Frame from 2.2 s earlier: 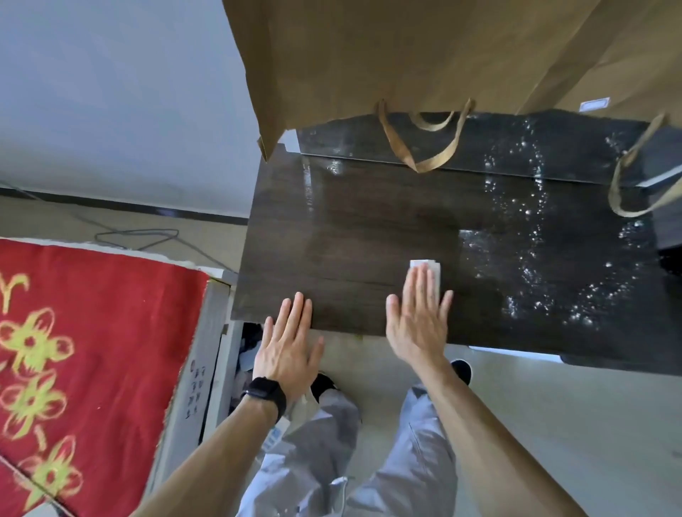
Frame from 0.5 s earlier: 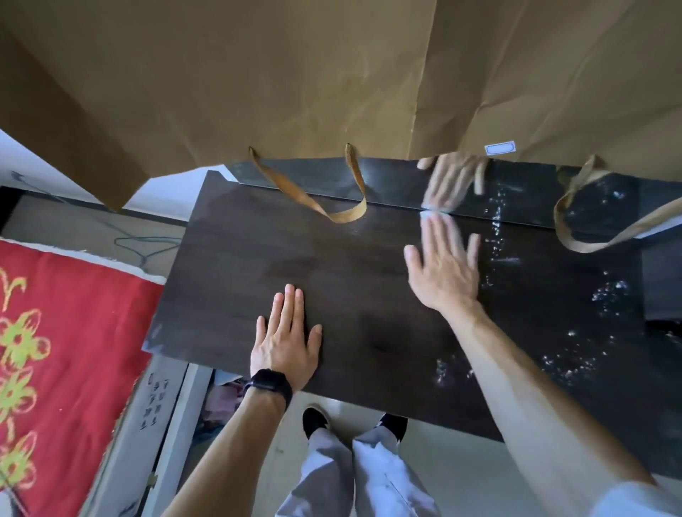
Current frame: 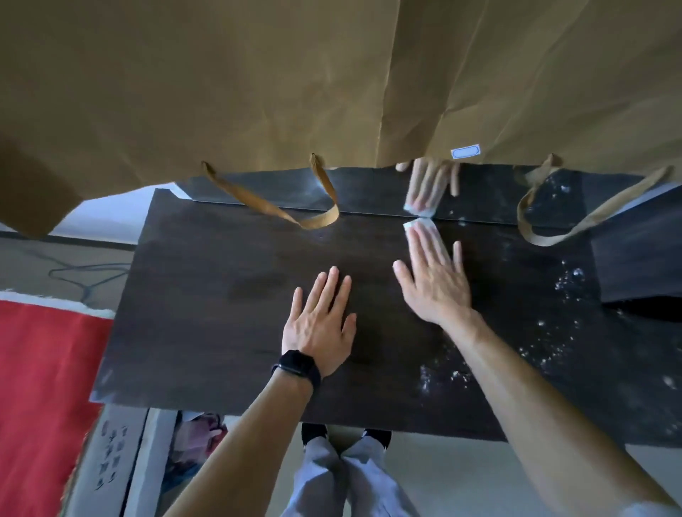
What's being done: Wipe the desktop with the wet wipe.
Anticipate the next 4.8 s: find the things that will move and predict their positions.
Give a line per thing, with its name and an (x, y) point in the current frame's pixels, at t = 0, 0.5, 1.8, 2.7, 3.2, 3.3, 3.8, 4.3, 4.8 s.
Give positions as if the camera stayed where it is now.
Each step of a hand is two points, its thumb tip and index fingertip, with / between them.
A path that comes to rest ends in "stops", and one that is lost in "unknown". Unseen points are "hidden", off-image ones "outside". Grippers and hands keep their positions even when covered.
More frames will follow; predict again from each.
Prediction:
white wet wipe: (423, 232) (429, 238) (592, 246) (455, 251) (546, 296) (453, 287) (510, 370) (490, 371) (189, 340)
left hand: (352, 312)/(344, 273) (363, 312)/(350, 271) (361, 313)/(348, 275) (357, 316)/(346, 277) (356, 322)/(345, 281) (354, 322)/(342, 281) (324, 386)/(318, 345) (256, 424)/(242, 377) (156, 421)/(132, 373)
right hand: (401, 262)/(415, 227) (404, 266)/(423, 231) (539, 250)/(589, 246) (419, 274)/(450, 246) (498, 301)/(540, 291) (415, 306)/(451, 281) (469, 385)/(506, 365) (441, 385)/(482, 365) (188, 382)/(185, 339)

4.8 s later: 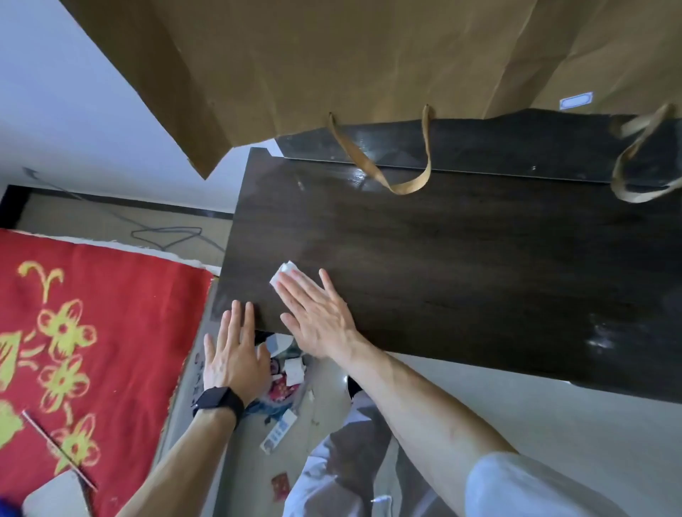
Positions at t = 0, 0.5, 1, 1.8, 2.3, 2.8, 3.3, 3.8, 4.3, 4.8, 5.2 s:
white wet wipe: (287, 277) (320, 292) (292, 239) (589, 309) (663, 313) outside outside (594, 316) outside outside outside
left hand: (262, 342)/(242, 302) (241, 355)/(222, 316) (222, 353)/(215, 312) (385, 345)/(385, 314) (486, 352)/(486, 315) (542, 347)/(510, 312) (550, 350)/(522, 313) (542, 346)/(523, 311) (543, 350)/(523, 312) (543, 355)/(526, 313) (538, 355)/(519, 316)
right hand: (288, 311)/(283, 277) (311, 333)/(318, 295) (283, 267)/(290, 238) (555, 323)/(585, 306) (625, 325)/(657, 309) (655, 300)/(676, 270) (660, 349)/outside (571, 352)/(584, 314) (641, 328)/(675, 304) (656, 347)/outside (647, 379)/(678, 354)

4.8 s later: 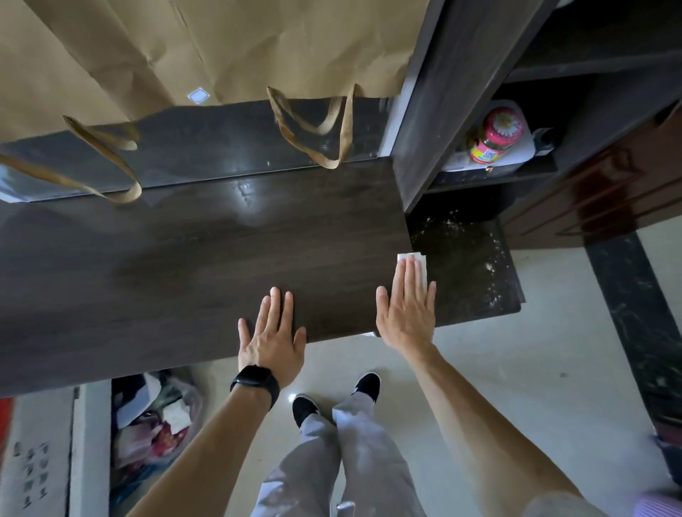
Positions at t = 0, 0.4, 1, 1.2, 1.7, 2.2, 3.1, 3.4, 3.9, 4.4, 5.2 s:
white wet wipe: (412, 268) (412, 290) (419, 288) (430, 294) (410, 264) (405, 246) (400, 236) (397, 245) (408, 285) (414, 326) (430, 290)
left hand: (300, 323)/(285, 290) (300, 324)/(283, 294) (395, 283)/(386, 254) (409, 269)/(399, 240) stops
right hand: (386, 287)/(409, 261) (387, 315)/(407, 287) (417, 309)/(419, 284) (433, 312)/(428, 290) (412, 274)/(403, 266) (409, 254)/(385, 254) (402, 239)/(389, 238) (401, 248)/(392, 248) (415, 295)/(401, 278) (417, 314)/(405, 307) (434, 293)/(426, 278)

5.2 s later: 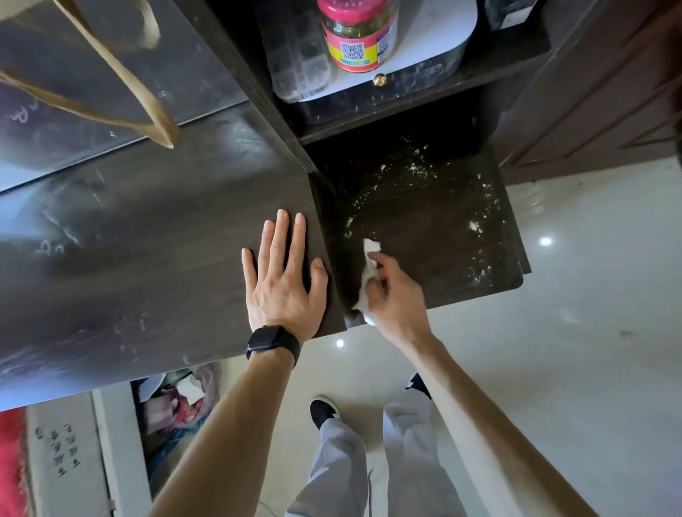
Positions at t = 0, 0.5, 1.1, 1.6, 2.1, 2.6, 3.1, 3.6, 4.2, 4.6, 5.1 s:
white wet wipe: (369, 277) (352, 264) (349, 259) (379, 274) (368, 266) (400, 208) (388, 200) (347, 219) (353, 161) (451, 195) (405, 193)
right hand: (374, 282)/(364, 260) (360, 310)/(355, 267) (359, 299)/(351, 255) (384, 308)/(385, 270) (376, 301)/(373, 264) (388, 235)/(413, 205) (379, 226)/(396, 192) (348, 248)/(354, 211) (353, 188)/(359, 151) (417, 206)/(464, 194) (389, 229)/(411, 194)

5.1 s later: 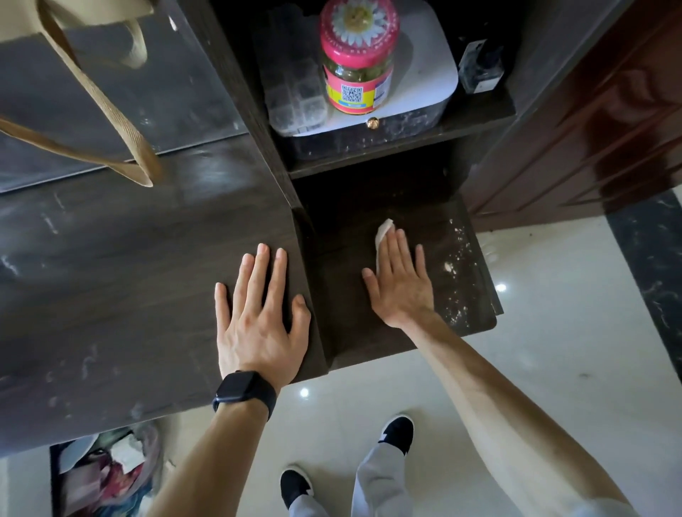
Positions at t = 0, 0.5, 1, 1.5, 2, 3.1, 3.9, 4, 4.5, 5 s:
white wet wipe: (384, 233) (415, 219) (438, 220) (446, 204) (467, 252) (487, 290) (480, 265) (487, 289) (462, 194) (462, 286)
right hand: (369, 268)/(389, 235) (389, 249)/(422, 223) (403, 241)/(445, 225) (422, 229)/(456, 210) (419, 274)/(468, 262) (451, 316)/(492, 293) (443, 297)/(481, 272) (452, 318)/(490, 294) (422, 213)/(464, 200) (435, 320)/(464, 289)

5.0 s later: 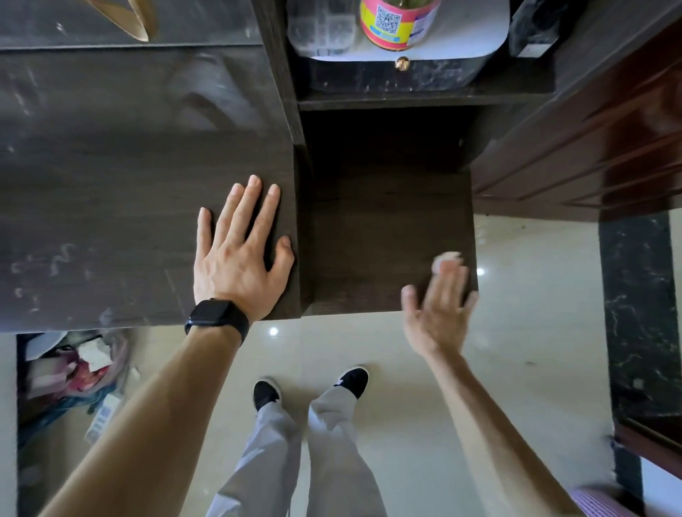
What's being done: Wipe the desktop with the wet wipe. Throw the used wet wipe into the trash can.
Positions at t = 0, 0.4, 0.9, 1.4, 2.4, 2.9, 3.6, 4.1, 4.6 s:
white wet wipe: (447, 263) (391, 265) (313, 278) (482, 289) (263, 330) (279, 415) outside hidden hidden
left hand: (280, 237)/(268, 186) (281, 235)/(268, 186) (280, 236)/(268, 187) (280, 238)/(269, 189) (222, 295)/(232, 250) (179, 386)/(192, 332) outside outside outside
right hand: (412, 290)/(448, 266) (373, 297)/(398, 266) (308, 316)/(322, 281) (453, 295)/(482, 295) (269, 319)/(268, 314) (305, 410)/(284, 396) unknown

